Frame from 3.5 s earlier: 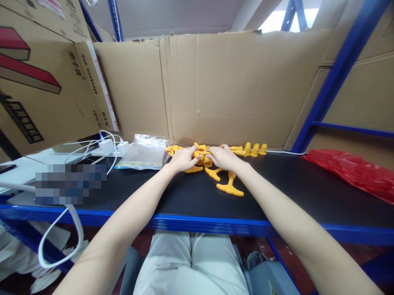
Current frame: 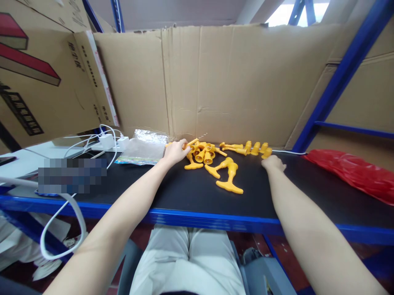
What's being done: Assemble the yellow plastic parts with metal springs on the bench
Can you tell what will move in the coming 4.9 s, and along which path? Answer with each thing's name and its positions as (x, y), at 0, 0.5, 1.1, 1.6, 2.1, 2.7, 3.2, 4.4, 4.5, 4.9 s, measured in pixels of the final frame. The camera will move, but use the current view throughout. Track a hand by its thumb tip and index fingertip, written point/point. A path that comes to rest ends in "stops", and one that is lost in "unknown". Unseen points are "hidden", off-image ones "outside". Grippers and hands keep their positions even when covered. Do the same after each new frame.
yellow T-handle corkscrew: (190, 143) (185, 140) (173, 140) (175, 144) (176, 144) hidden hidden hidden hidden hidden
yellow T-handle corkscrew: (235, 150) (235, 150) (235, 150) (235, 150) (236, 150) (230, 141) (197, 143) (198, 149) stops
yellow bell-shaped plastic cap: hidden hidden (244, 151) (244, 151) (245, 146) (246, 137) (209, 145) (209, 150) stops
left hand: (189, 147)/(187, 145) (182, 145)/(182, 141) (177, 144)/(177, 137) (176, 150)/(179, 145) (178, 151)/(181, 147) (187, 143)/(192, 139) (195, 148)/(197, 138) (195, 152)/(194, 145) stops
right hand: (263, 161)/(268, 159) (261, 161)/(262, 157) (258, 158)/(256, 156) (253, 155)/(254, 155) (239, 154)/(242, 152) (240, 135)/(240, 138) (206, 146)/(203, 142) (209, 151)/(207, 148) stops

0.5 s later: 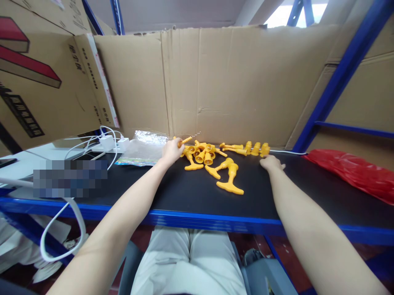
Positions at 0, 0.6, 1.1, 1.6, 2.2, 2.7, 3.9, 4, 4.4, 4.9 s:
yellow T-handle corkscrew: (185, 141) (173, 141) (175, 145) (176, 145) hidden hidden hidden hidden hidden hidden
yellow T-handle corkscrew: (235, 151) (235, 151) (235, 151) (236, 151) (230, 142) (197, 144) (199, 150) (198, 149) (198, 149) (192, 146)
yellow bell-shaped plastic cap: hidden (244, 152) (244, 152) (245, 146) (246, 138) (209, 146) (209, 150) (209, 150) (209, 150) (242, 140)
left hand: (182, 145)/(182, 142) (177, 145)/(177, 138) (176, 151)/(179, 146) (179, 152)/(181, 148) (187, 144)/(192, 140) (195, 149)/(197, 139) (195, 152)/(194, 146) (195, 152)/(194, 145) (193, 152)/(192, 145) (189, 149)/(188, 144)
right hand: (262, 161)/(262, 158) (258, 159)/(257, 157) (253, 156)/(254, 155) (239, 155)/(242, 152) (240, 136)/(240, 138) (207, 147)/(204, 143) (209, 152)/(207, 149) (210, 151)/(208, 148) (210, 153)/(208, 149) (239, 142)/(241, 139)

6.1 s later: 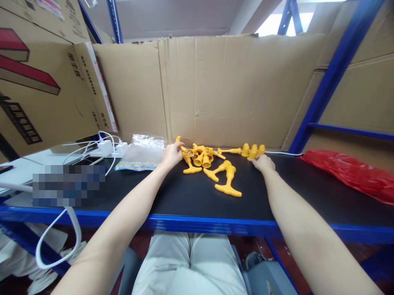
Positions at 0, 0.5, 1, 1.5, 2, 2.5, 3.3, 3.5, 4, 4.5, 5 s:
yellow T-handle corkscrew: (231, 151) (231, 151) (231, 151) (231, 151) (231, 151) (221, 149) (210, 139) (194, 147) (194, 154) stops
left hand: (180, 150)/(184, 145) (181, 144)/(182, 144) (180, 150)/(180, 143) (181, 158)/(179, 150) (182, 156)/(180, 149) unknown
right hand: (251, 160)/(254, 160) (249, 160)/(251, 160) (245, 157)/(246, 155) (236, 155)/(235, 153) (227, 155)/(230, 149) (226, 153)/(228, 147) (224, 143)/(223, 144) (215, 147)/(211, 149) (210, 153)/(209, 152) (214, 152)/(210, 151) (212, 155)/(208, 152)

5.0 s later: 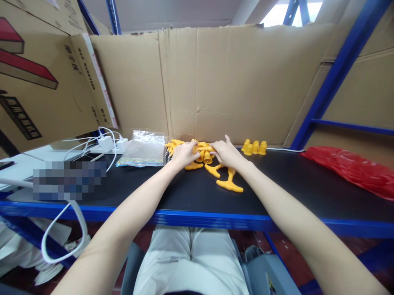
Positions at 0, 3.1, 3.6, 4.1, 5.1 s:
yellow T-handle corkscrew: (201, 148) (176, 141) (175, 143) (178, 143) hidden
left hand: (198, 152)/(197, 145) (178, 149)/(179, 141) (179, 151)/(180, 143) (183, 151)/(183, 147) (187, 156)/(184, 153)
right hand: (213, 151)/(210, 149) (244, 157)/(249, 147) (236, 158)/(239, 157) (234, 159)/(237, 158) (232, 159)/(235, 159)

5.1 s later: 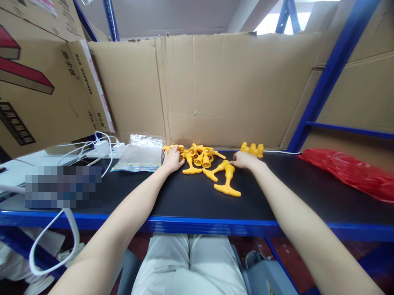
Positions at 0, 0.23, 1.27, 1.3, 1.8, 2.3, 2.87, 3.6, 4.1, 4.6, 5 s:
yellow T-handle corkscrew: (187, 153) (187, 153) (189, 149) (189, 149) (184, 144) (190, 143) (192, 133) (200, 142) (196, 152) (195, 153) (183, 143)
yellow bell-shaped plastic cap: hidden hidden (181, 146) (181, 146) (171, 146) (180, 143) (194, 143) (201, 151) (208, 155) (207, 155) (226, 141)
left hand: (184, 160)/(182, 157) (186, 161)/(184, 158) (185, 147)/(183, 144) (185, 147)/(182, 144) (173, 141)/(175, 145) (185, 145)/(182, 141) (197, 148)/(197, 138) (197, 152)/(205, 143) (192, 154)/(196, 147) (190, 154)/(192, 149) (182, 149)/(181, 148)
right hand: (230, 162)/(233, 162) (230, 162)/(232, 162) (230, 161)/(233, 162) (230, 161)/(232, 162) (229, 162)/(232, 162) (230, 162)/(232, 162) (221, 144)/(218, 144) (208, 149)/(206, 149) (206, 158)/(205, 155) (208, 159)/(205, 154) (226, 143)/(227, 139)

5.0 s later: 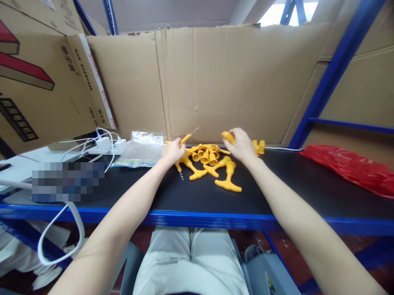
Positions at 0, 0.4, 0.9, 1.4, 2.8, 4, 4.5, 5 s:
yellow T-handle corkscrew: (185, 139) (180, 140) (171, 141) (171, 141) hidden hidden hidden hidden
yellow T-handle corkscrew with cap: (196, 171) (196, 171) (196, 171) (196, 171) (206, 146) (204, 147) (201, 148) (200, 148)
yellow bell-shaped plastic cap: (228, 137) (276, 142) (265, 151) stops
left hand: (183, 145)/(183, 145) (179, 145)/(178, 146) (176, 144)/(177, 142) (173, 151)/(177, 141) (196, 152)/(197, 147) (202, 150)/(202, 141) (197, 151)/(198, 145) (195, 151)/(196, 145)
right hand: (228, 140)/(228, 136) (269, 142)/(274, 142) (264, 157)/(265, 156) (262, 155)/(264, 154) (220, 145)/(218, 147) (212, 149)/(213, 150) (212, 151)/(210, 148) (210, 151)/(209, 148)

